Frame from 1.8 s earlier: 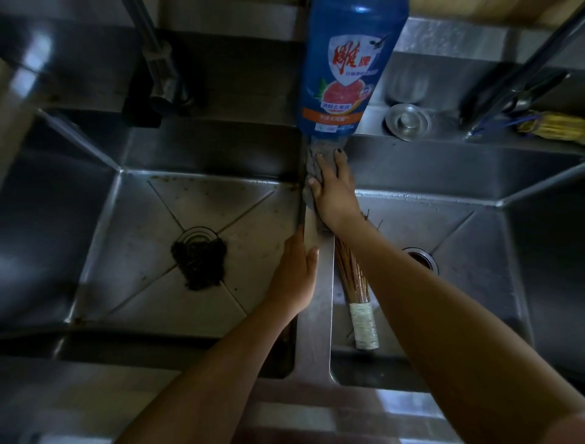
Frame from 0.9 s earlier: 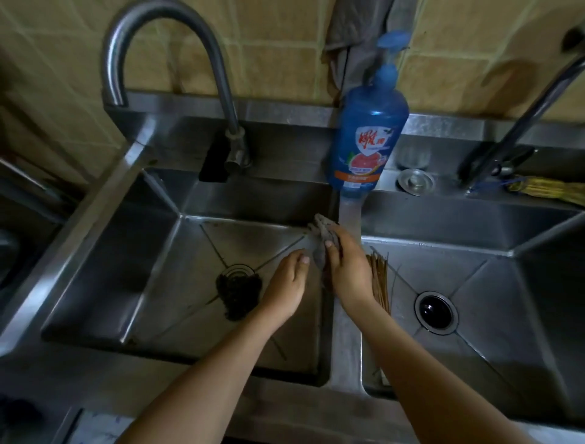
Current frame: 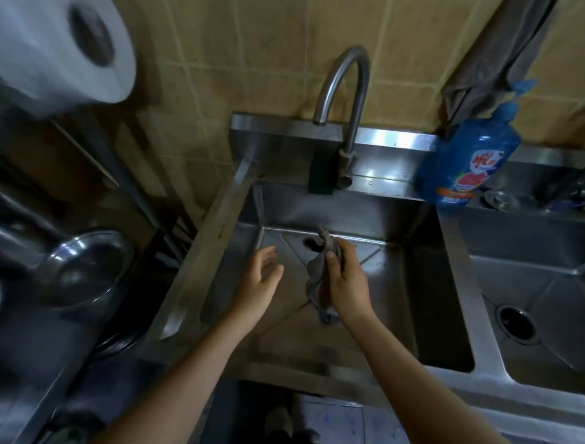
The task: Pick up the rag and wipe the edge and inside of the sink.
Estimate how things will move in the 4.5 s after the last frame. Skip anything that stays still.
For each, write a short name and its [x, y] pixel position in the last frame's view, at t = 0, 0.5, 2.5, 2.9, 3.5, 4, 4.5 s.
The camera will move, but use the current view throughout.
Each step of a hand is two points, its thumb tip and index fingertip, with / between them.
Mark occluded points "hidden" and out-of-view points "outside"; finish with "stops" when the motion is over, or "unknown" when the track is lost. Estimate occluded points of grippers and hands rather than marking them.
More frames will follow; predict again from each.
gray cleaning rag: [320, 271] [254, 310] [217, 209] [215, 223] [226, 206] [224, 211] [225, 212]
left hand: [281, 262]/[278, 245] [191, 294]/[186, 273] [195, 237]/[202, 230] [195, 242]/[206, 237] [197, 238]/[203, 232] [197, 243]/[205, 237] [196, 242]/[204, 238]
right hand: [330, 251]/[327, 241] [261, 287]/[259, 277] [209, 210]/[222, 202] [201, 234]/[213, 217] [215, 212]/[226, 200] [211, 220]/[222, 206] [213, 219]/[223, 208]

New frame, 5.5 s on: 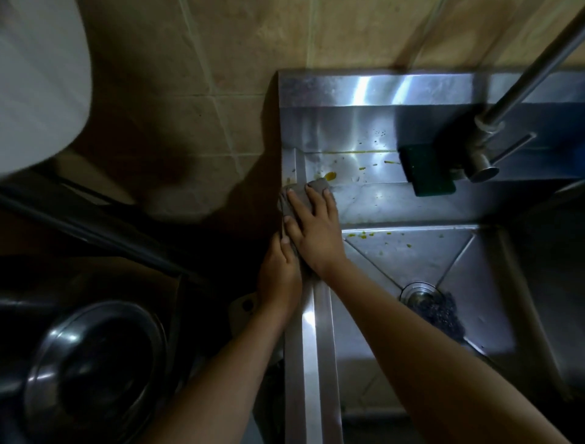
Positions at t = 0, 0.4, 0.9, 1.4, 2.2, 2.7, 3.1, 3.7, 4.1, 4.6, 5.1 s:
gray cleaning rag: [304, 198] [308, 170] [302, 183] [305, 179] [305, 170] [303, 206] [341, 224] [335, 169] [335, 173] [357, 172] [345, 168]
left hand: [285, 236]/[285, 223] [286, 235]/[286, 238] [285, 236]/[288, 228] [284, 237]/[282, 231] [284, 235]/[282, 230] [285, 235]/[284, 242] [289, 233]/[274, 232] [303, 171]/[280, 168] [299, 170]/[277, 163] stops
right hand: [288, 216]/[290, 191] [288, 176]/[290, 153] [286, 199]/[284, 174] [294, 188]/[295, 165] [290, 181]/[291, 158] [306, 215]/[302, 195] [350, 202]/[345, 184] [339, 160]/[337, 141] [318, 174]/[319, 165] [340, 181]/[344, 169] [338, 173]/[339, 159]

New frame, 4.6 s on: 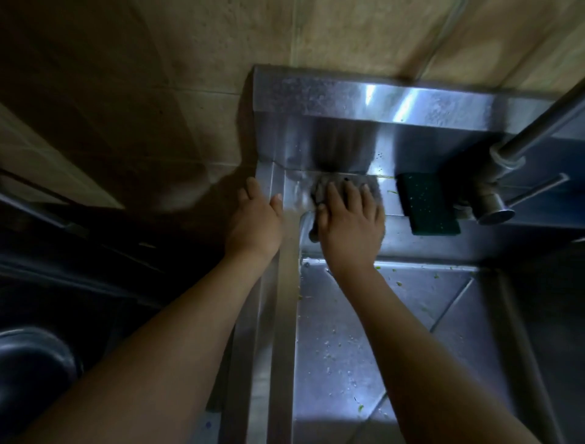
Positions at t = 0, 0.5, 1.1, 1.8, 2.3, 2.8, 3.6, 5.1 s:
gray cleaning rag: [346, 197] [331, 191] [344, 195] [314, 197] [307, 163] [304, 171] [361, 171] [359, 181]
left hand: [274, 190]/[250, 177] [272, 189]/[252, 179] [273, 189]/[251, 178] [274, 189]/[252, 177] [272, 189]/[248, 174] [274, 189]/[250, 178] [282, 195]/[258, 175] [331, 178]/[317, 180]
right hand: [324, 206]/[331, 192] [322, 197]/[326, 180] [330, 203]/[337, 188] [314, 197]/[310, 189] [300, 160]/[306, 142] [310, 160]/[321, 155] [404, 147]/[397, 157] [387, 162]/[390, 171]

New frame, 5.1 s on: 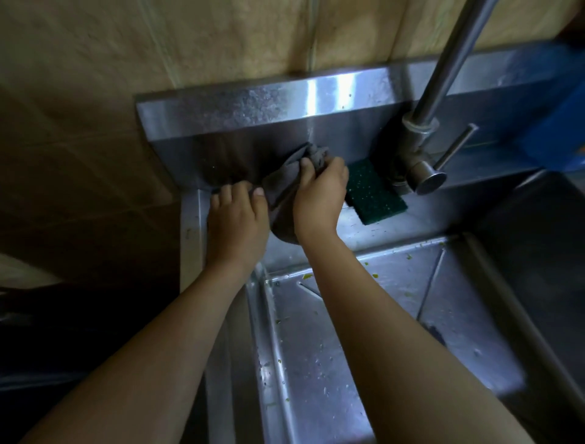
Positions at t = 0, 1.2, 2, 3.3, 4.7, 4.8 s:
gray cleaning rag: [291, 185] outside outside [458, 184] [474, 172] [486, 168]
left hand: [257, 189]/[251, 195] outside/[558, 278] [574, 231]/[549, 220] [420, 195]/[428, 201] [423, 183]/[431, 210] [423, 182]/[433, 212]
right hand: [310, 158]/[318, 167] outside outside [423, 174]/[414, 166] [470, 164]/[458, 158] [478, 158]/[466, 154]

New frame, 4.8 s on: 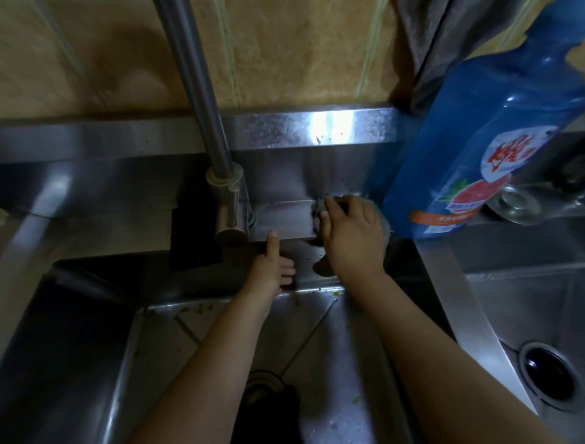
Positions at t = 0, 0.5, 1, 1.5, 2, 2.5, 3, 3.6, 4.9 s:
gray cleaning rag: [343, 224] [340, 228] [334, 211] [334, 203] [331, 203] [330, 220] [333, 280] outside outside
left hand: [273, 231]/[297, 262] [276, 232]/[300, 264] [298, 217]/[301, 234] [300, 211]/[295, 214] [296, 208]/[293, 210] [293, 208]/[294, 211] [267, 283]/[271, 277] outside outside
right hand: [327, 214]/[331, 206] [315, 221]/[319, 208] [345, 196]/[349, 180] [351, 190]/[355, 186] [352, 186]/[352, 184] [341, 203]/[345, 197] [354, 247]/[362, 243] [392, 427]/[396, 415] [169, 420]/[164, 410]

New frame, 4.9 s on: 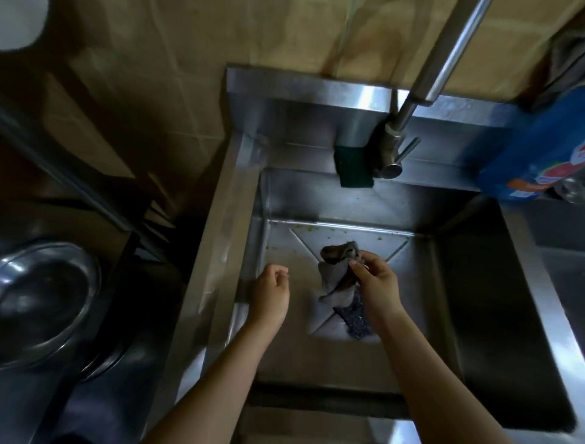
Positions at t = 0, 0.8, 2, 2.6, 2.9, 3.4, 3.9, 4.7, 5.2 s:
gray cleaning rag: [339, 273] [320, 253] [318, 262] [316, 244] [327, 252] [315, 243] [323, 256] [328, 250] [328, 241]
left hand: [279, 273]/[286, 271] [285, 266]/[282, 268] [282, 277]/[278, 268] [280, 286]/[276, 277] [286, 282]/[278, 277] [288, 284]/[277, 276] [288, 288]/[278, 278] [287, 289]/[277, 279] [293, 277]/[277, 268]
right hand: [350, 263]/[349, 256] [308, 260]/[303, 253] [290, 270]/[302, 256] [290, 249]/[296, 230] [303, 255]/[312, 239] [289, 248]/[296, 229] [297, 261]/[306, 240] [304, 252]/[313, 234] [306, 250]/[308, 229]

